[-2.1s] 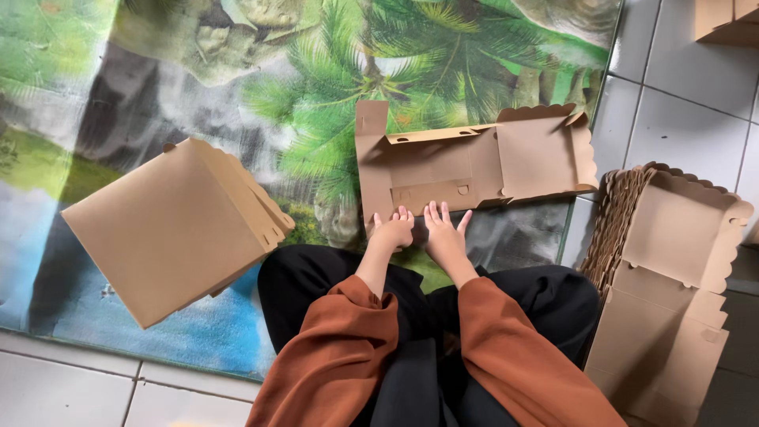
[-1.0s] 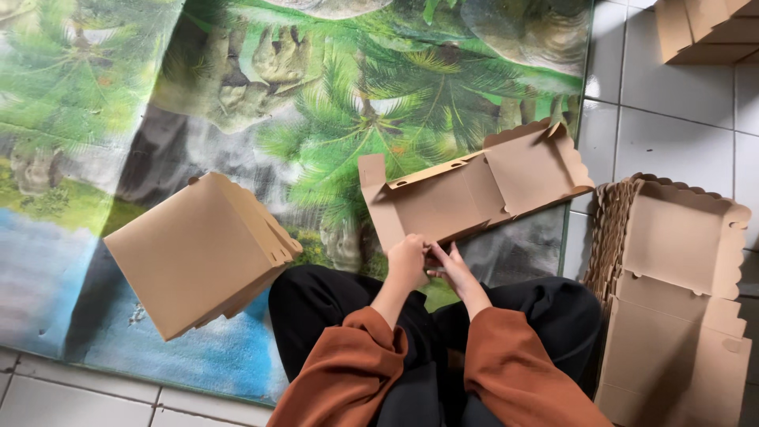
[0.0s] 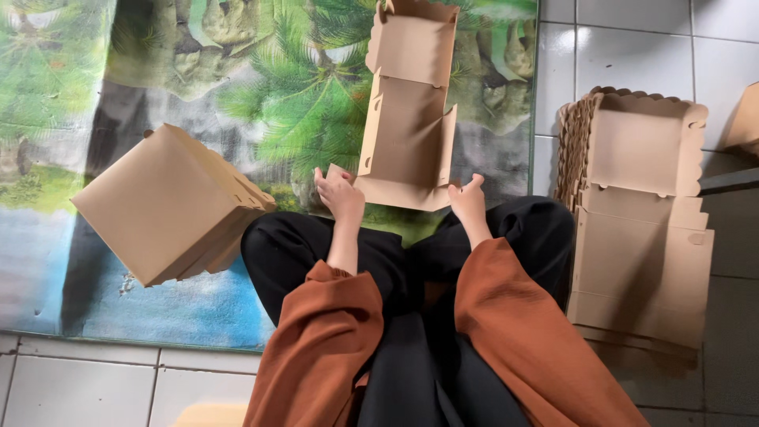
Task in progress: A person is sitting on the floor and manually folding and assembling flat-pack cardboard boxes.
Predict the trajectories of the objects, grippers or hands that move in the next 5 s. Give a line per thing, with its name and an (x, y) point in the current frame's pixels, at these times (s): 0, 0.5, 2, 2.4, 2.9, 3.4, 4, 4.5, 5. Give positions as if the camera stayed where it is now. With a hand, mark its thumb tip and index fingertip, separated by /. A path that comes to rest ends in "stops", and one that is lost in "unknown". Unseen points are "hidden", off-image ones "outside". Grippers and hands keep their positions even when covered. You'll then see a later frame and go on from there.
brown cardboard box with scalloped lid: (408, 104) (407, 103) (413, 103) (414, 101) (416, 103) (420, 102) (427, 105) stops
left hand: (350, 191)/(348, 180) (370, 212)/(369, 199) (370, 203)/(372, 187) (368, 203)/(358, 189) (373, 206)/(372, 197) (392, 210)/(385, 190) (397, 203)/(403, 178) (392, 185)/(391, 190) (398, 188)/(396, 192)
right hand: (448, 188)/(473, 178) (431, 215)/(423, 202) (426, 217)/(419, 197) (417, 222)/(410, 230) (417, 220)/(409, 226) (397, 205)/(409, 211) (403, 208)/(412, 211) (394, 219)/(402, 220) (425, 189)/(431, 196)

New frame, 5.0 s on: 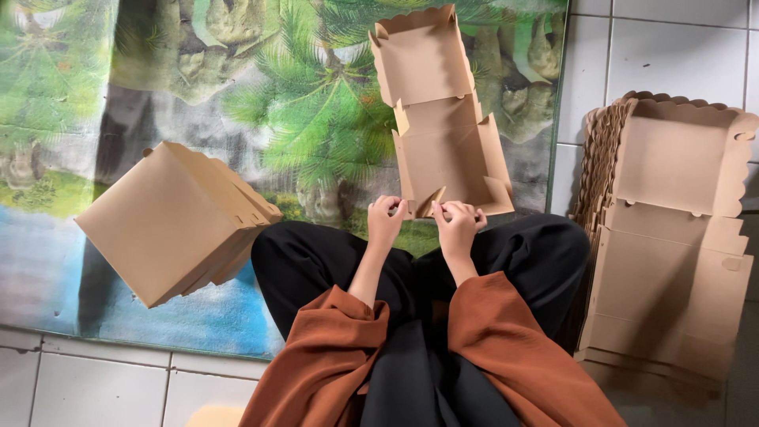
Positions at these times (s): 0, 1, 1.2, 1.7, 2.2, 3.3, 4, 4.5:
right hand: (434, 204)/(440, 211) (415, 213)/(421, 208) (412, 214)/(421, 208) (415, 211)/(419, 205) (417, 212)/(414, 209) (399, 226)/(406, 218) (412, 213)/(412, 204) (417, 211)/(412, 206)

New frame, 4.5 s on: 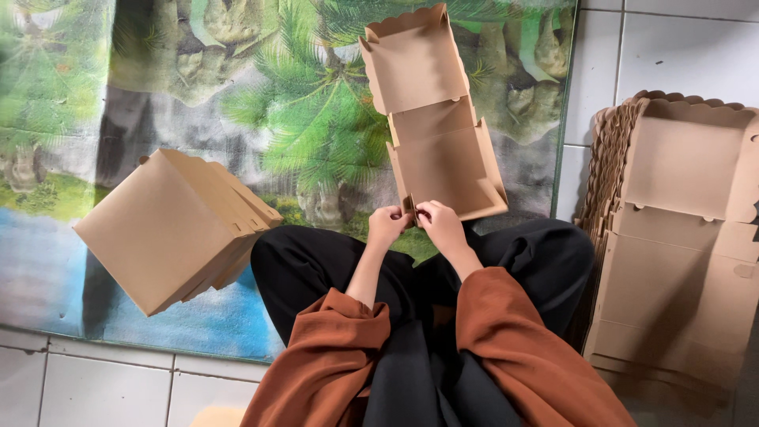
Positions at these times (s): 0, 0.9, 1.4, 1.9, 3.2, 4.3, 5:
brown cardboard box with scalloped lid: (432, 119) (428, 120) (430, 120) (428, 121) (406, 127) stops
left hand: (412, 216)/(409, 218) (410, 217)/(404, 216) (423, 216)/(408, 214) (402, 218)/(402, 215) (439, 223)/(429, 226) (435, 215)/(429, 220) (443, 220)/(433, 210)
right hand: (420, 215)/(415, 210) (416, 212)/(414, 208) (422, 216)/(412, 207) (451, 195)/(442, 183) (442, 219)/(449, 198) (438, 215)/(451, 203) (437, 209)/(444, 199)

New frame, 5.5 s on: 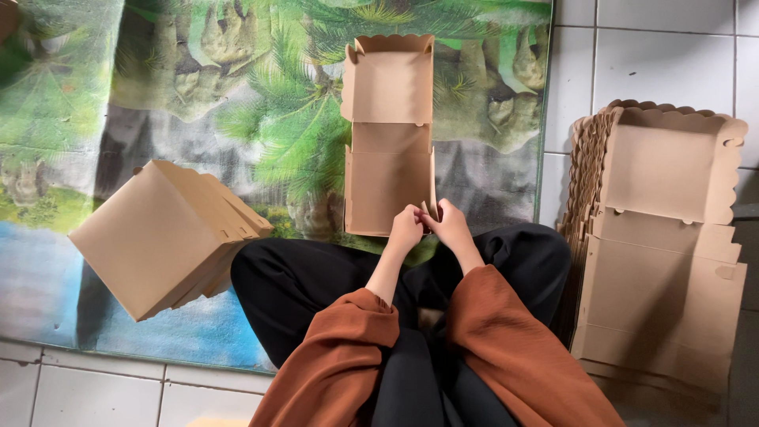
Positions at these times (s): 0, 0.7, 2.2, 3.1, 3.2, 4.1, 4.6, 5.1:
brown cardboard box with scalloped lid: (390, 135) (389, 136) (386, 142) (385, 142) (385, 143) (385, 142) (383, 148) (375, 141)
left hand: (423, 225)/(424, 216) (426, 221)/(423, 220) (352, 224)/(348, 228) (348, 228)/(350, 235) (348, 228)/(350, 235) (348, 229)/(350, 235) (365, 225)/(352, 243) (344, 181)/(337, 182)
right hand: (421, 218)/(435, 214) (425, 220)/(439, 223) (428, 226)/(433, 232) (431, 228)/(434, 237) (433, 227)/(435, 235) (426, 223)/(433, 231) (425, 218)/(442, 234) (383, 141)/(398, 157)

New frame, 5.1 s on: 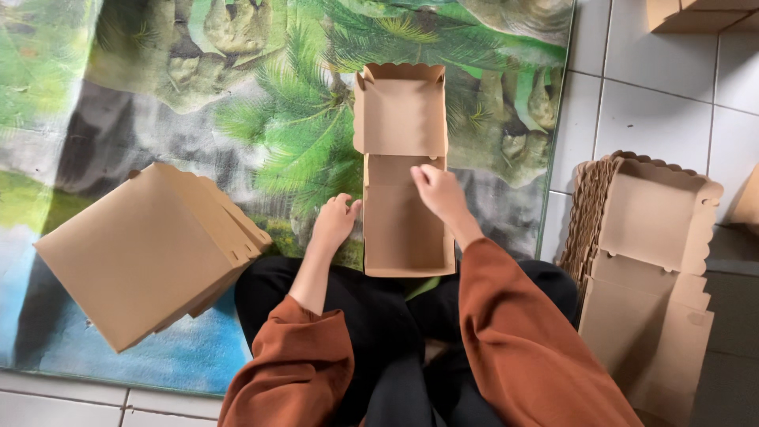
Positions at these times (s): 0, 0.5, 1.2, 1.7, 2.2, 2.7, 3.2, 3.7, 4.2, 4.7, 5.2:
left hand: (360, 202)/(350, 201) (362, 195)/(359, 200) (362, 190)/(362, 191) (366, 189)/(366, 190) (373, 192)/(370, 193) (376, 197)/(370, 197) (381, 196)/(367, 194) (367, 193)/(359, 187) (365, 190)/(360, 185) (368, 189)/(360, 177) (371, 197)/(366, 197)
right hand: (412, 169)/(424, 186) (365, 158)/(369, 156) (371, 177)/(374, 177) (373, 177)/(375, 176) (376, 183)/(379, 183) (374, 185)/(374, 189) (370, 190)/(369, 191) (370, 203)/(372, 207) (367, 204)/(368, 206) (367, 204)/(368, 205) (374, 204)/(373, 206)

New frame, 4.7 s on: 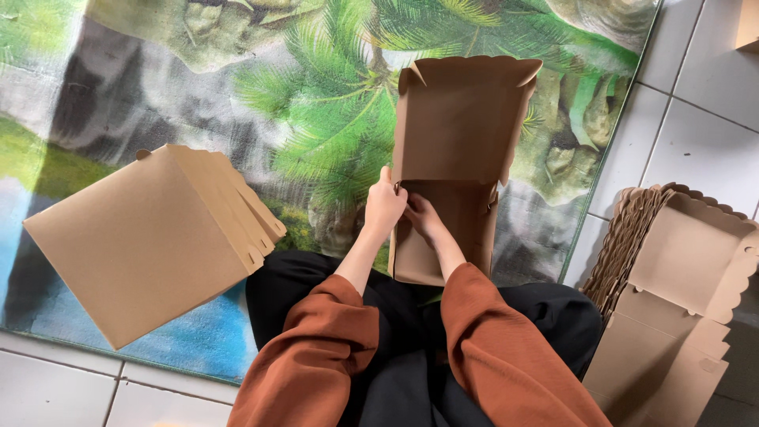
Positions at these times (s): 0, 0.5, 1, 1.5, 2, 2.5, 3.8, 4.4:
left hand: (401, 190)/(392, 174) (402, 197)/(395, 195) (402, 193)/(396, 188) (430, 192)/(431, 180) (494, 208)/(485, 189) (484, 196)/(485, 188) (485, 204)/(484, 201) (486, 207)/(485, 200)
right hand: (395, 203)/(394, 202) (400, 201)/(398, 201) (430, 220)/(426, 223) (490, 216)/(498, 209) (491, 202)/(489, 202) (499, 197)/(494, 207) (493, 199)/(489, 204) (488, 200)/(486, 203)

